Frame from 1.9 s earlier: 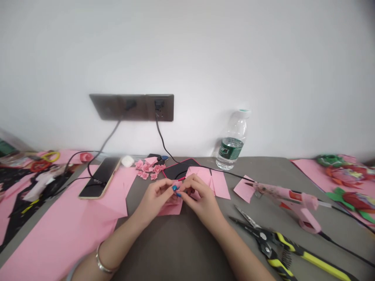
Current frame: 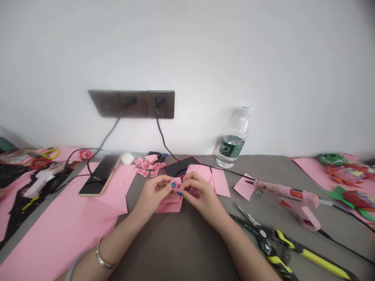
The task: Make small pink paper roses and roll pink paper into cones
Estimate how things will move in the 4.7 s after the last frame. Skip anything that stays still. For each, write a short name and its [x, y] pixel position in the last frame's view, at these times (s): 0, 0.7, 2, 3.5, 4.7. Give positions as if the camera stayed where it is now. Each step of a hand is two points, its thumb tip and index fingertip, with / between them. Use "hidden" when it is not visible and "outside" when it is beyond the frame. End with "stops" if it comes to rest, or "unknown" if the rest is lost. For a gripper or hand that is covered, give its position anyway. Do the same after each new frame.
left hand: [178, 182]/[178, 183] [180, 186]/[180, 183] [177, 185]/[179, 181] [179, 188]/[172, 190] [183, 189]/[180, 186]
right hand: [179, 189]/[179, 192] [180, 188]/[184, 181] [181, 184]/[184, 187] [181, 183]/[181, 186] [183, 182]/[182, 176]

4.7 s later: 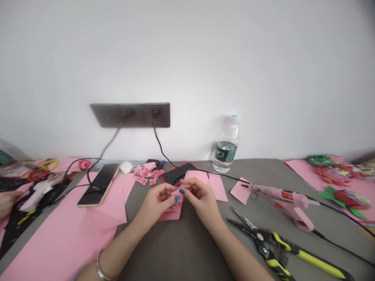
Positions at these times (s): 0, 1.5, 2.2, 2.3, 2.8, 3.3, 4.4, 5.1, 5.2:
left hand: [181, 195]/[179, 192] [177, 189]/[179, 188] [177, 189]/[179, 185] [178, 190]/[179, 184] [176, 188]/[177, 183] [175, 186]/[172, 186] [177, 191]/[175, 196] [174, 188]/[169, 191] [176, 189]/[171, 192]
right hand: [181, 188]/[180, 182] [183, 191]/[177, 185] [186, 190]/[180, 186] [185, 190]/[180, 189] [181, 190]/[174, 189] [184, 188]/[178, 184] [181, 188]/[181, 197] [182, 188]/[182, 184] [181, 190]/[182, 186]

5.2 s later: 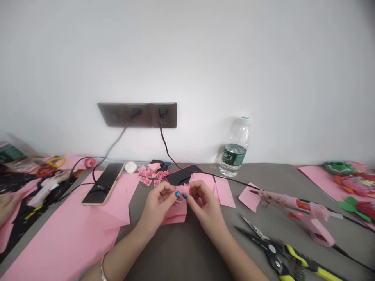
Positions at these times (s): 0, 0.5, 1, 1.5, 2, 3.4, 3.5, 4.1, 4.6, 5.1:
left hand: [181, 192]/[176, 195] [182, 192]/[180, 193] [182, 191]/[178, 185] [181, 193]/[183, 190] [178, 191]/[181, 190] [178, 190]/[178, 185] [178, 190]/[178, 187] [177, 192]/[176, 180] [177, 191]/[178, 186] [180, 192]/[181, 189]
right hand: [186, 193]/[187, 189] [184, 196]/[180, 186] [185, 194]/[180, 189] [185, 194]/[178, 189] [188, 195]/[179, 190] [182, 195]/[185, 198] [182, 195]/[185, 198] [185, 197]/[186, 201] [181, 205]/[178, 204] [184, 198]/[182, 202]

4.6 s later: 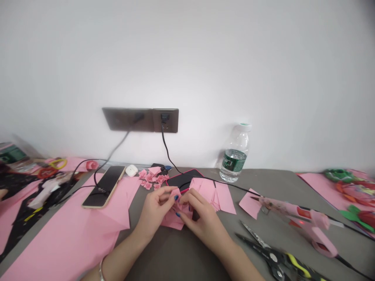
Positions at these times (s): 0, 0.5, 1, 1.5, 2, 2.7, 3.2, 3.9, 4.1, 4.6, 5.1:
left hand: [178, 196]/[179, 190] [180, 196]/[182, 193] [182, 196]/[183, 200] [185, 201]/[185, 203] [187, 202]/[175, 202] [185, 201]/[183, 202] [184, 200]/[176, 205] [182, 198]/[176, 207] [183, 200]/[175, 207] [183, 196]/[183, 201] [181, 194]/[182, 200]
right hand: [182, 210]/[179, 209] [185, 202]/[183, 206] [183, 200]/[186, 204] [183, 199]/[188, 202] [184, 198]/[186, 203] [184, 198]/[186, 206] [186, 196]/[186, 204] [185, 199]/[190, 211] [184, 198]/[189, 210] [188, 196]/[188, 197] [183, 202]/[182, 202]

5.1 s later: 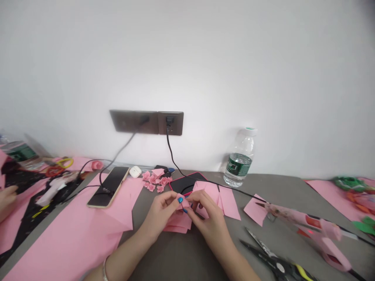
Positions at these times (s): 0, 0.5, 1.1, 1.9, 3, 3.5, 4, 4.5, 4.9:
small folded pink paper piece: [183, 201] [183, 202] [185, 204] [185, 202] [186, 203] [185, 201] [188, 204] [187, 202] [187, 209]
left hand: [185, 196]/[186, 203] [186, 197]/[186, 203] [190, 206]/[188, 209] [186, 200]/[183, 198] [180, 198]/[179, 202] [182, 198]/[179, 196] [186, 201]/[182, 195] [187, 202]/[184, 197] [192, 209]/[187, 210]
right hand: [186, 204]/[186, 205] [190, 204]/[184, 206] [193, 203]/[194, 212] [190, 201]/[191, 207] [187, 203]/[190, 210] [187, 202]/[190, 210] [187, 203]/[189, 210] [187, 202]/[188, 198] [188, 202]/[189, 205]

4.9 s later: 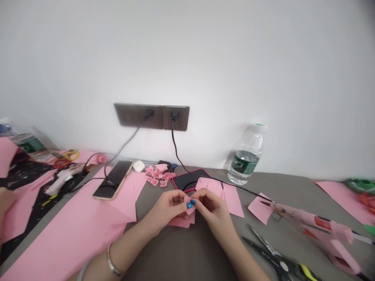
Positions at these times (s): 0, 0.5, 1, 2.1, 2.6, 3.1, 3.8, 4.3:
small folded pink paper piece: [190, 204] [188, 195] stops
left hand: [196, 204]/[190, 205] [188, 193]/[186, 197] [193, 199]/[187, 201] [194, 198]/[190, 203] [193, 197]/[188, 202] [195, 200]/[189, 206] [192, 196]/[188, 203] [190, 193]/[192, 199]

